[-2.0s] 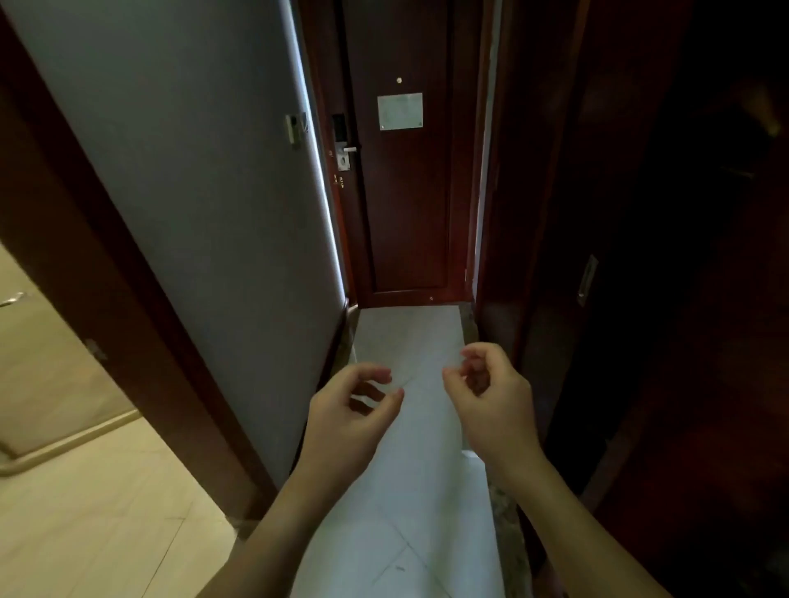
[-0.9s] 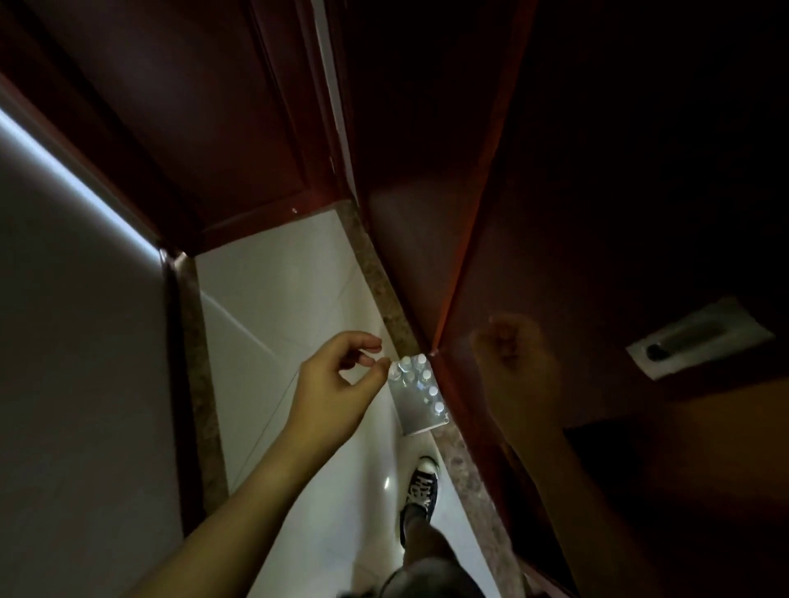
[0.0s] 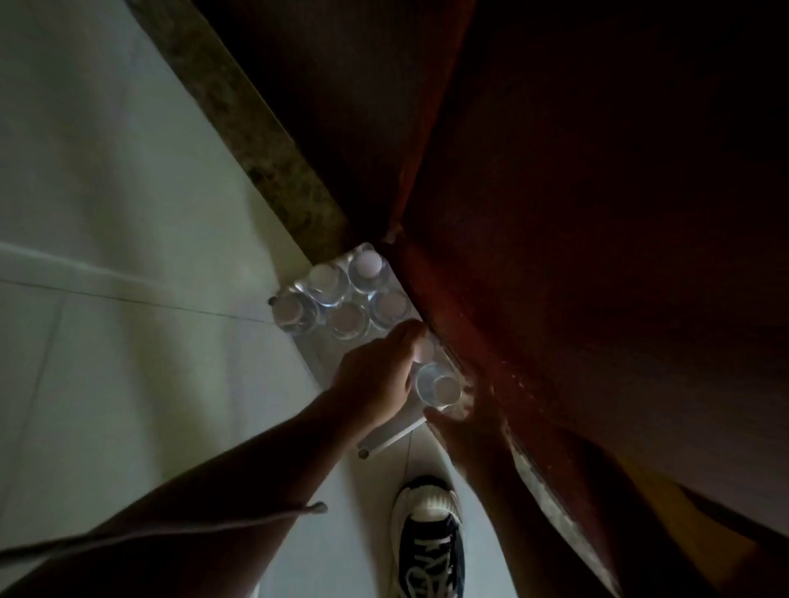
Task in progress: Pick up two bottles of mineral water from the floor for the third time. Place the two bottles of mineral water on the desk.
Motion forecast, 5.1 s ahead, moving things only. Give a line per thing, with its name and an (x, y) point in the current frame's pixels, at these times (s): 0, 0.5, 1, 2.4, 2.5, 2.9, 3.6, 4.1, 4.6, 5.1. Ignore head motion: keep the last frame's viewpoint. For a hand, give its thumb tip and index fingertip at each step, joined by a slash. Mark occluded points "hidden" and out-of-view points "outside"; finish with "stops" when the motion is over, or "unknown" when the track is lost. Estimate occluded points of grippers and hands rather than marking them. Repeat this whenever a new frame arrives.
clear water bottle with white cap: (420, 348) (410, 364) hidden hidden hidden hidden hidden hidden hidden hidden
clear water bottle with white cap: (438, 386) (458, 394) hidden hidden hidden hidden hidden hidden hidden hidden
left hand: (409, 367)/(424, 322) (424, 389)/(411, 333) unknown
right hand: (412, 407)/(449, 360) (412, 415)/(442, 387) unknown

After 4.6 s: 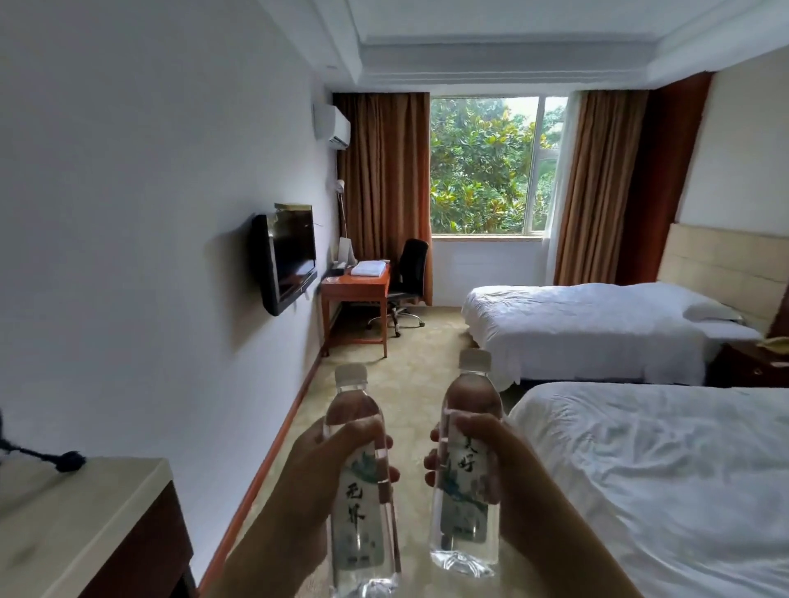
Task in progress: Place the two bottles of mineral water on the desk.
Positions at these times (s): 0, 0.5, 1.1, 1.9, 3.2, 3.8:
clear water bottle with white cap: (359, 487) (383, 303) (423, 258) (417, 236) (383, 228) (362, 247)
clear water bottle with white cap: (469, 469) (428, 304) (449, 260) (432, 230) (391, 226) (363, 248)
left hand: (383, 431)/(382, 422) (394, 281)/(395, 280) (427, 241)/(428, 246) (420, 224)/(421, 230) (386, 224)/(382, 224) (365, 247)/(359, 244)
right hand: (447, 439)/(436, 419) (418, 285)/(418, 293) (445, 246)/(440, 254) (430, 221)/(428, 226) (388, 223)/(388, 225) (364, 249)/(360, 249)

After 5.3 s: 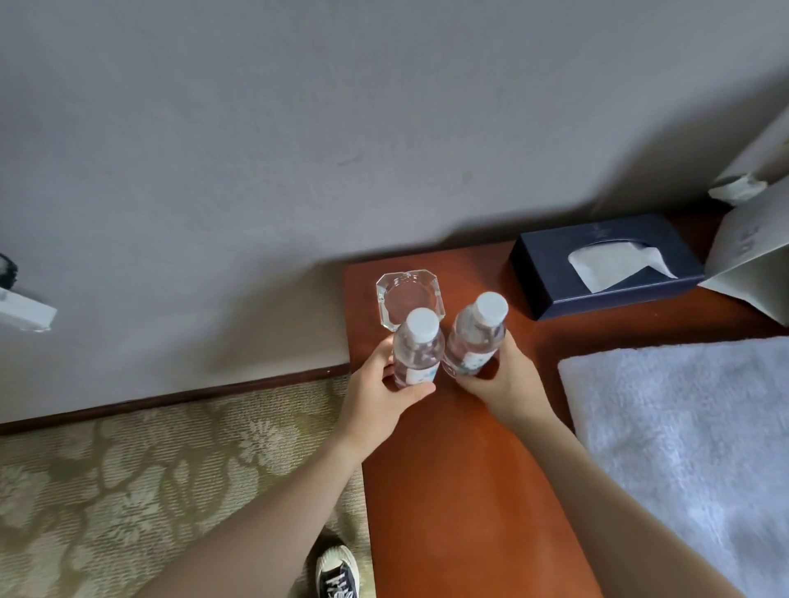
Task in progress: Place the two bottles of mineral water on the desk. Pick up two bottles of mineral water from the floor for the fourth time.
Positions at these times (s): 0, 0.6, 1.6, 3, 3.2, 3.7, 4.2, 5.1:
clear water bottle with white cap: (417, 350) (416, 332) hidden hidden hidden hidden hidden hidden
left hand: (432, 389)/(415, 343) (425, 371)/(412, 338) unknown
right hand: (452, 376)/(472, 333) (429, 365)/(462, 325) unknown

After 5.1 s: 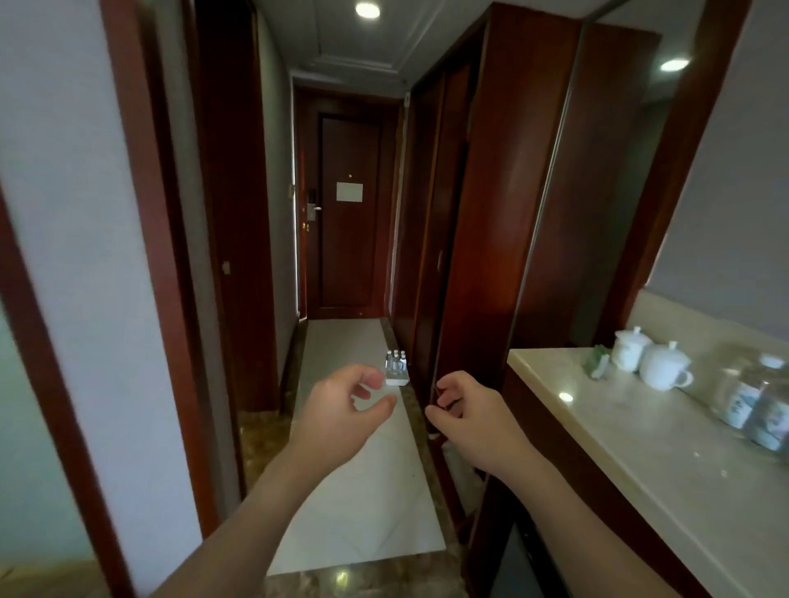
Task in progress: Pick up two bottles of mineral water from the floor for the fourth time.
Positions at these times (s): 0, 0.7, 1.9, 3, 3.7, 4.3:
clear water bottle with white cap: hidden hidden (395, 361) (395, 361) (394, 350) (374, 247)
clear water bottle with white cap: hidden hidden (402, 362) (402, 362) (403, 350) (402, 248)
left hand: (395, 394)/(387, 379) (393, 269)/(390, 265) (368, 239)/(366, 235) (393, 340)/(392, 338) (396, 348)/(394, 345) (378, 247)/(375, 239)
right hand: (425, 405)/(433, 382) (406, 271)/(411, 266) (395, 246)/(398, 244) (398, 341)/(402, 340) (396, 350)/(402, 350) (399, 248)/(402, 244)

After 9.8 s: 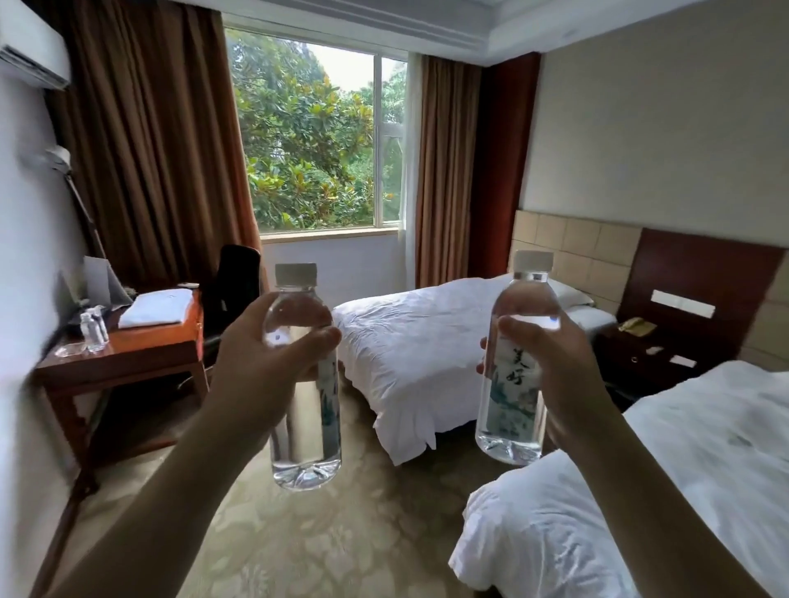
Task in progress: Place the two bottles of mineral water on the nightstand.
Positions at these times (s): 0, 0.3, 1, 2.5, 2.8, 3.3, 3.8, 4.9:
clear water bottle with white cap: (302, 380) (336, 296) (370, 238) (568, 218) (600, 224) (644, 229) (670, 261) (675, 328)
clear water bottle with white cap: (519, 363) (459, 285) (433, 233) (604, 226) (634, 231) (673, 237) (689, 268) (687, 338)
left hand: (336, 339)/(329, 318) (356, 272)/(349, 266) (384, 228)/(381, 223) (575, 215)/(578, 212) (610, 223)/(610, 216) (651, 231)/(652, 224) (676, 262)/(676, 259) (675, 334)/(681, 325)
right hand: (498, 323)/(498, 311) (448, 264)/(451, 255) (428, 224)/(433, 222) (601, 220)/(611, 222) (631, 225)/(641, 227) (668, 232)/(676, 235) (683, 266)/(690, 268) (680, 339)/(688, 335)

